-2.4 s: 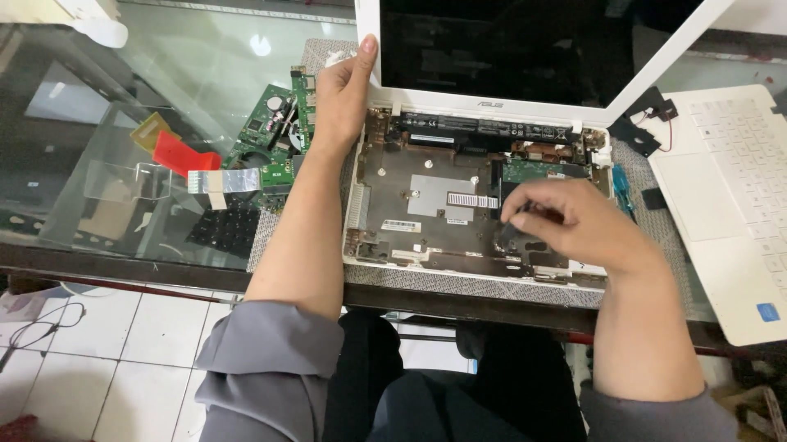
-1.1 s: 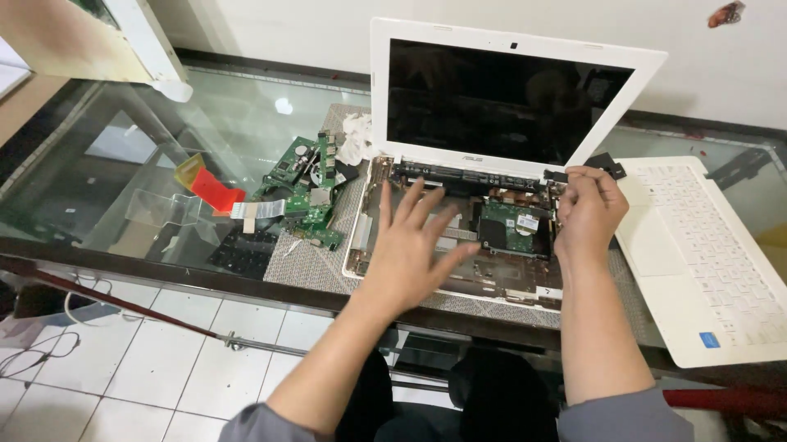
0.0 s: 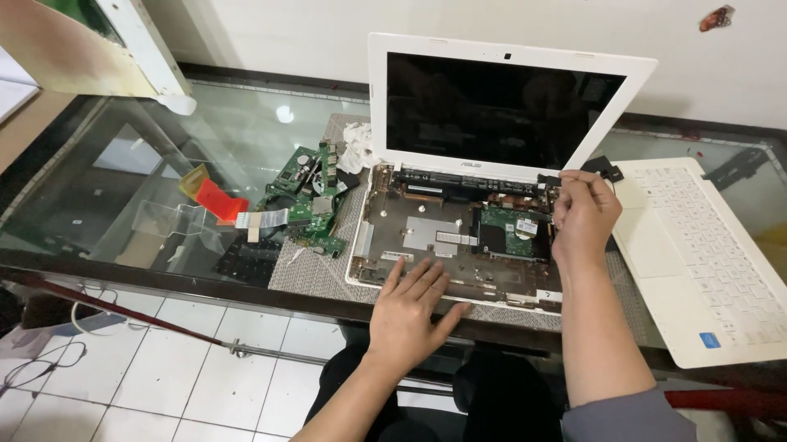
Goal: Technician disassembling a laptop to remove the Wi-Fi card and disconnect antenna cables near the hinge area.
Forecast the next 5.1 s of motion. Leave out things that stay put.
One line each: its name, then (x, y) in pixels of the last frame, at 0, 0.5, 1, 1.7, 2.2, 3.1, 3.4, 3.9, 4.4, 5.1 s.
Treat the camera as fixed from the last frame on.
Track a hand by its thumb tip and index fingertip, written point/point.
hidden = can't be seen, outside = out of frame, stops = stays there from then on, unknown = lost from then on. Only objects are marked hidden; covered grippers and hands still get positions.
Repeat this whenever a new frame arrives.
small black brush tool: (553, 180) (554, 180) (555, 179) (553, 179) (553, 167) (537, 181) (557, 173) (558, 190) (553, 190) (525, 198)
right hand: (566, 183)/(560, 177) (570, 186)/(562, 176) (570, 184)/(563, 175) (568, 184)/(560, 174) (562, 165)/(559, 161) (532, 184)/(524, 184) (559, 163)/(556, 171) (530, 196)/(550, 200) (528, 194)/(539, 198) (504, 200)/(504, 203)

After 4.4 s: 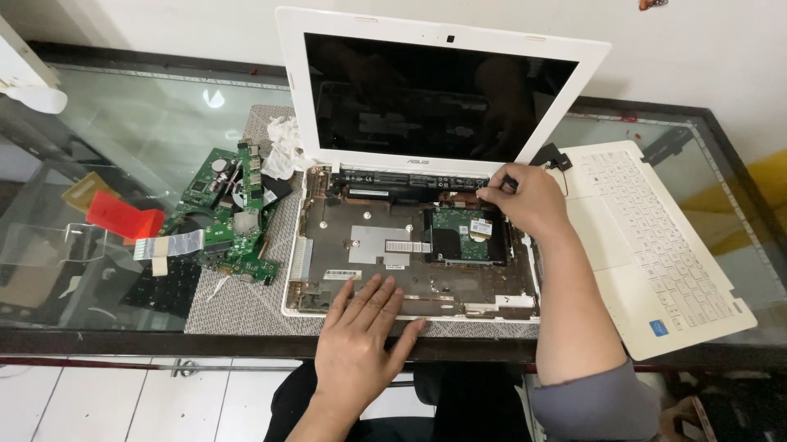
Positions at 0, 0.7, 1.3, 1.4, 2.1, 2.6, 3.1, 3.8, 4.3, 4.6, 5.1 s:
small Wi-Fi card with white label: (481, 227) (481, 227) (481, 227) (481, 227) (481, 227) (479, 231) (493, 195) (493, 209) (487, 195) (484, 195) (454, 200)
small black brush tool: (504, 185) (476, 196) (477, 196) (479, 197) (506, 209) (500, 211) (526, 185) (525, 192) (521, 195) (520, 195) (492, 200)
left hand: (424, 321)/(403, 296) (423, 322)/(402, 295) (423, 321)/(402, 295) (423, 322)/(402, 294) (423, 321)/(404, 297) (424, 322)/(403, 295) (424, 322)/(403, 295) (424, 322)/(403, 295) (423, 322)/(402, 295) (423, 322)/(402, 295) (443, 211)/(430, 191)
right hand: (480, 191)/(490, 195) (455, 200)/(455, 203) (460, 199)/(456, 205) (462, 201)/(457, 204) (482, 245)/(481, 223) (477, 240)/(484, 225) (489, 199)/(491, 186) (508, 210)/(492, 209) (484, 208)/(489, 202) (483, 209)/(484, 187) (463, 198)/(452, 191)

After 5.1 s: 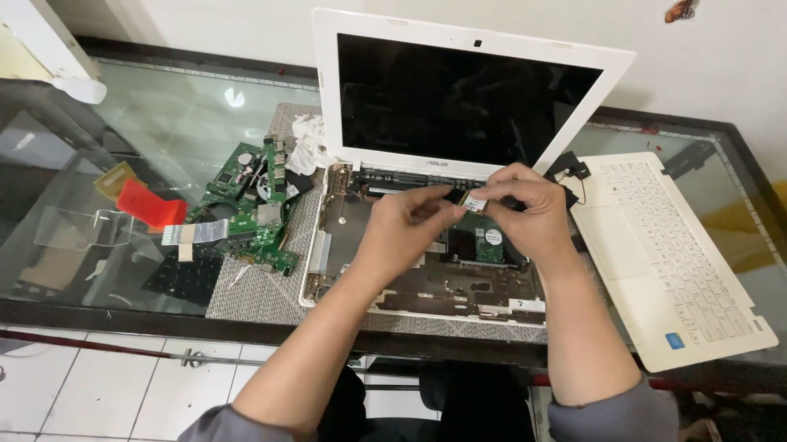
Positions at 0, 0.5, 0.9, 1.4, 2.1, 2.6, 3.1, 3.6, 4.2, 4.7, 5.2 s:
small Wi-Fi card with white label: (473, 201) (470, 197) (463, 196) (465, 200) (459, 201) (459, 193) (457, 195) (459, 193) (466, 206) (466, 203) (466, 193)
left hand: (463, 211)/(451, 191) (463, 198)/(465, 182) (456, 200)/(457, 185) (456, 198)/(458, 192) (454, 182)/(462, 198) (459, 201)/(454, 180) (459, 201)/(456, 182) (456, 197)/(456, 181) (462, 208)/(461, 194) (458, 199)/(460, 191) (465, 203)/(460, 183)
right hand: (482, 200)/(472, 192) (483, 192)/(471, 176) (465, 204)/(466, 186) (474, 186)/(468, 190) (464, 200)/(468, 188) (482, 190)/(476, 178) (468, 191)/(466, 198) (481, 178)/(471, 195) (465, 183)/(465, 200) (481, 177)/(474, 197) (472, 188)/(470, 204)

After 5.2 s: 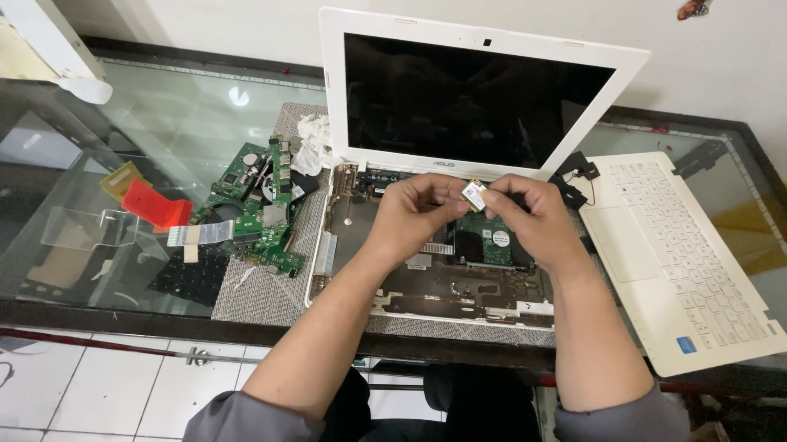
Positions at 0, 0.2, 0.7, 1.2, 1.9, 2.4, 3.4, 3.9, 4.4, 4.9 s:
small Wi-Fi card with white label: (475, 195) (477, 210) (412, 146) (399, 141) (401, 143) (401, 145) (396, 145) (416, 158) (425, 168) (461, 210)
small black brush tool: (518, 200) (517, 200) (624, 178) (600, 193) (593, 245) (597, 244) (605, 224) (611, 246) (557, 259) (490, 207)
black speaker module with wire: (571, 194) (571, 194) (571, 194) (571, 194) (571, 194) (571, 194) (576, 214) (568, 222) (517, 242) (514, 244)
left hand: (474, 206)/(469, 185) (480, 226)/(479, 190) (418, 156)/(397, 140) (402, 148)/(380, 137) (404, 148)/(381, 139) (404, 151)/(384, 141) (402, 151)/(382, 142) (426, 163)/(407, 154) (433, 179)/(414, 165) (466, 229)/(459, 196)
right hand: (481, 190)/(479, 206) (483, 201)/(484, 215) (614, 147)/(593, 162) (582, 190)/(576, 181) (597, 256)/(585, 237) (602, 257)/(586, 237) (573, 234)/(595, 227) (575, 242)/(588, 242) (521, 261)/(543, 248) (461, 199)/(458, 191)

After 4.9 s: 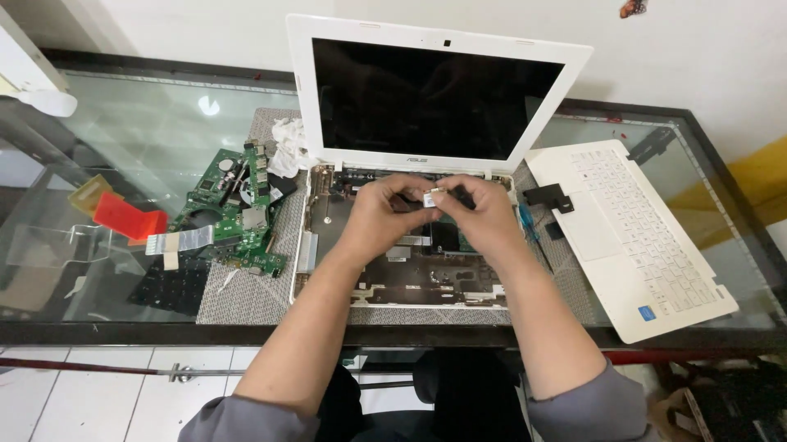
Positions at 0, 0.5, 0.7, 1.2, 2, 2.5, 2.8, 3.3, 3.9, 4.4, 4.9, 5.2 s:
small Wi-Fi card with white label: (433, 198) (522, 174) (520, 175) (529, 178) stops
small black brush tool: (462, 196) (543, 169) (544, 170) (571, 190) (503, 193) (506, 202) (504, 209) (487, 224) (483, 224) (482, 226) (524, 210) (510, 224)
black speaker module with copper strip: (547, 198) (547, 196) (548, 195) (548, 193) (462, 198) (454, 187) (449, 187) (441, 192) (445, 189) (443, 186) (431, 169) (426, 165)
left hand: (441, 218)/(433, 188) (398, 170)/(394, 161) (396, 166)/(392, 158) (393, 162)/(391, 157) (448, 215)/(443, 194) (436, 198)/(435, 186) (440, 202)/(434, 177) (444, 209)/(427, 165) (441, 226)/(437, 151) (439, 216)/(440, 164) (423, 196)/(422, 161) (417, 188)/(416, 157)
right hand: (435, 190)/(432, 184) (534, 175)/(536, 167) (532, 178)/(536, 168) (541, 196)/(566, 186) (475, 184)/(478, 189) (464, 203)/(468, 199) (459, 201)/(463, 190) (458, 203)/(453, 194) (459, 203)/(461, 192) (464, 207)/(458, 199) (490, 227)/(492, 209) (490, 243)/(488, 222)

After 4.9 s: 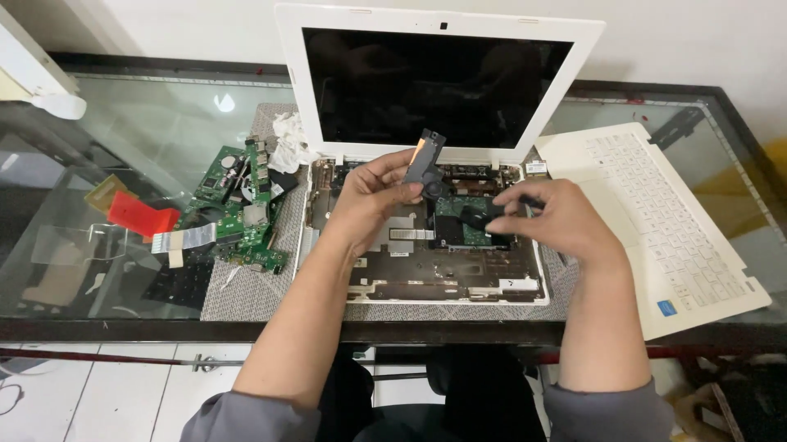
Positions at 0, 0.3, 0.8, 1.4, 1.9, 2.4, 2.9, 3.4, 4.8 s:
small black brush tool: (529, 203) (515, 218) (526, 205) (523, 202) (502, 206) (495, 204) (496, 202) (494, 202) (498, 189)
black speaker module with wire: (477, 219) (481, 219) (482, 199) (474, 190) (455, 196) (440, 206) (438, 205) (437, 205) (445, 201)
black speaker module with copper strip: (425, 163) (419, 159) (395, 150) (388, 188) (391, 200) stops
left hand: (422, 190)/(421, 154) (415, 183)/(414, 150) (392, 171)/(396, 139) (410, 173)/(410, 167) (440, 199)/(436, 183) (434, 188)/(428, 191) (432, 185)/(425, 191) (433, 183)/(424, 192) (443, 191)/(434, 186)
right hand: (492, 221)/(495, 203) (493, 238)/(492, 216) (499, 214)/(492, 204) (485, 204)/(484, 196) (467, 205)/(465, 197) (458, 204)/(454, 192) (457, 202)/(456, 187) (456, 202)/(452, 197) (463, 192)/(463, 191)

